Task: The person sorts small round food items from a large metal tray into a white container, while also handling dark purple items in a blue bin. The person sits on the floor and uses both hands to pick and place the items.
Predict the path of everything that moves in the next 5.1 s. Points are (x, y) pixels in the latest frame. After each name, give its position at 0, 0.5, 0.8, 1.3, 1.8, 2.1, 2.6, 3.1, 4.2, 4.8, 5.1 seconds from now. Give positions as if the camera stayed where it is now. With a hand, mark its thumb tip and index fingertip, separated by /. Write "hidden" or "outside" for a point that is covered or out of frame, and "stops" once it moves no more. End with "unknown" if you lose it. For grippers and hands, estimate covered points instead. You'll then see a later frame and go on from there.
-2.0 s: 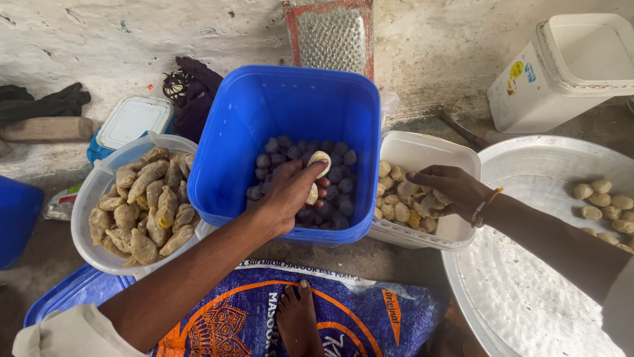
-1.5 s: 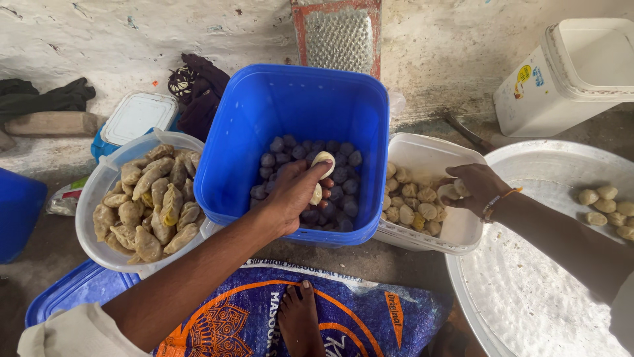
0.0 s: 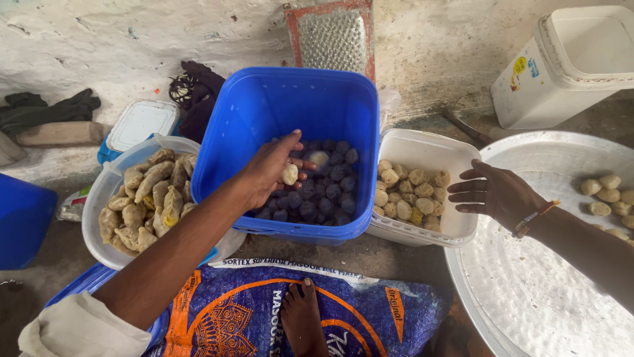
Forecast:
few pale round dumplings: (290, 174) (281, 152) hidden hidden hidden hidden hidden hidden hidden hidden hidden
handful of beige round dumplings: hidden hidden (606, 235) (606, 235) (606, 235) (597, 235) (577, 254) (551, 272) (438, 151) (414, 157) (415, 181)
left hand: (298, 134)/(302, 148) (282, 131)/(277, 142) (307, 159)/(289, 154) (348, 203)/(339, 179) (284, 215)/(274, 199) (277, 221)/(269, 206) (331, 211)/(321, 196) (369, 201)/(352, 188) (425, 117)/(419, 107) (391, 116)/(382, 120) (409, 148)/(398, 138)
right hand: (477, 163)/(460, 179) (519, 183)/(496, 198) (545, 225)/(533, 228) (616, 314)/outside (582, 246)/(632, 233) (563, 224)/(593, 223) (543, 252)/(564, 245) (532, 261)/(539, 259) (450, 89)/(411, 132) (418, 186)/(385, 134) (413, 188)/(382, 160)

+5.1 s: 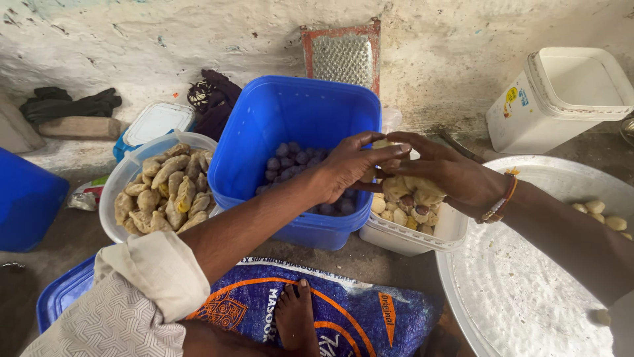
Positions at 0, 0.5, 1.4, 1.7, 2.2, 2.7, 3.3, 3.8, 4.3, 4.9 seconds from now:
handful of beige round dumplings: (408, 180) (430, 178) (449, 174) (454, 168) (438, 179) (415, 200) hidden hidden hidden hidden
few pale round dumplings: hidden (363, 147) (304, 161) (305, 161) (305, 161) (307, 163) (307, 160) (412, 158) hidden hidden
left hand: (404, 151)/(395, 145) (375, 142)/(368, 137) (318, 162)/(310, 158) (318, 164)/(310, 159) (319, 166)/(310, 159) (321, 167)/(312, 162) (323, 163)/(315, 158) (427, 165)/(428, 135) (431, 152)/(416, 161) (427, 150)/(416, 155)
right hand: (407, 188)/(380, 161) (425, 187)/(405, 163) (431, 158)/(427, 159) (437, 146)/(438, 153) (425, 153)/(424, 170) (414, 184)/(409, 183) (421, 152)/(419, 161) (424, 148)/(410, 155) (426, 193)/(428, 169) (455, 176)/(447, 165)

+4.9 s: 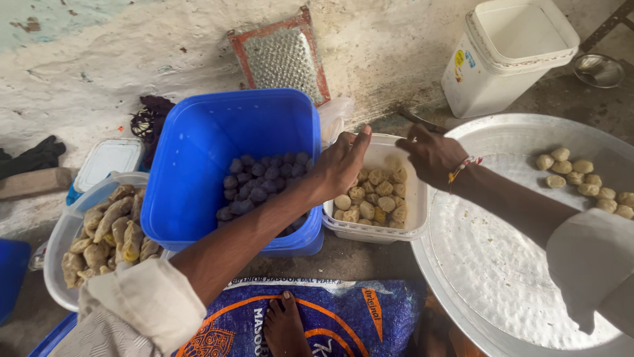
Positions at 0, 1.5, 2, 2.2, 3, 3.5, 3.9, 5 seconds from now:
handful of beige round dumplings: hidden (623, 236) (568, 264) (551, 278) (485, 164) (371, 152) (384, 153) (382, 171)
left hand: (368, 139)/(364, 144) (356, 175)/(357, 163) (371, 168)/(368, 159) (377, 167)/(370, 164) (378, 139)/(375, 158) (356, 130)/(394, 134) (363, 125)/(399, 146) (398, 161)/(394, 169)
right hand: (409, 156)/(400, 147) (589, 224)/(629, 217) (546, 255)/(563, 252) (527, 278)/(543, 263) (480, 138)/(457, 143) (350, 160)/(354, 127) (360, 152)/(377, 121) (407, 129)/(408, 135)

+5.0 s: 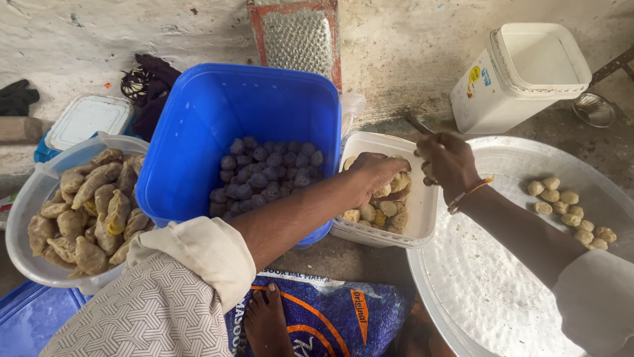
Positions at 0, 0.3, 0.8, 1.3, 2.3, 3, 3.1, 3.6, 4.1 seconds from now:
handful of beige round dumplings: (389, 178) (392, 177) (388, 172) (391, 170) (370, 136) (316, 126) (293, 129) (259, 148) (239, 137)
small handful of beige dumplings: (428, 169) (425, 186) (427, 183) hidden hidden hidden hidden hidden hidden
left hand: (408, 171)/(401, 178) (410, 168)/(400, 173) (404, 164)/(396, 168) (405, 178)/(393, 169) (387, 114)/(386, 133) (330, 111)/(329, 117) (307, 115)/(306, 118) (270, 135)/(266, 141) (250, 125)/(245, 132)
right hand: (421, 140)/(419, 146) (412, 182)/(407, 180) (425, 177)/(416, 171) (404, 151)/(391, 158) (397, 192)/(389, 167) (409, 154)/(403, 154) (410, 158)/(408, 156) (387, 177)/(387, 177) (401, 186)/(399, 188)

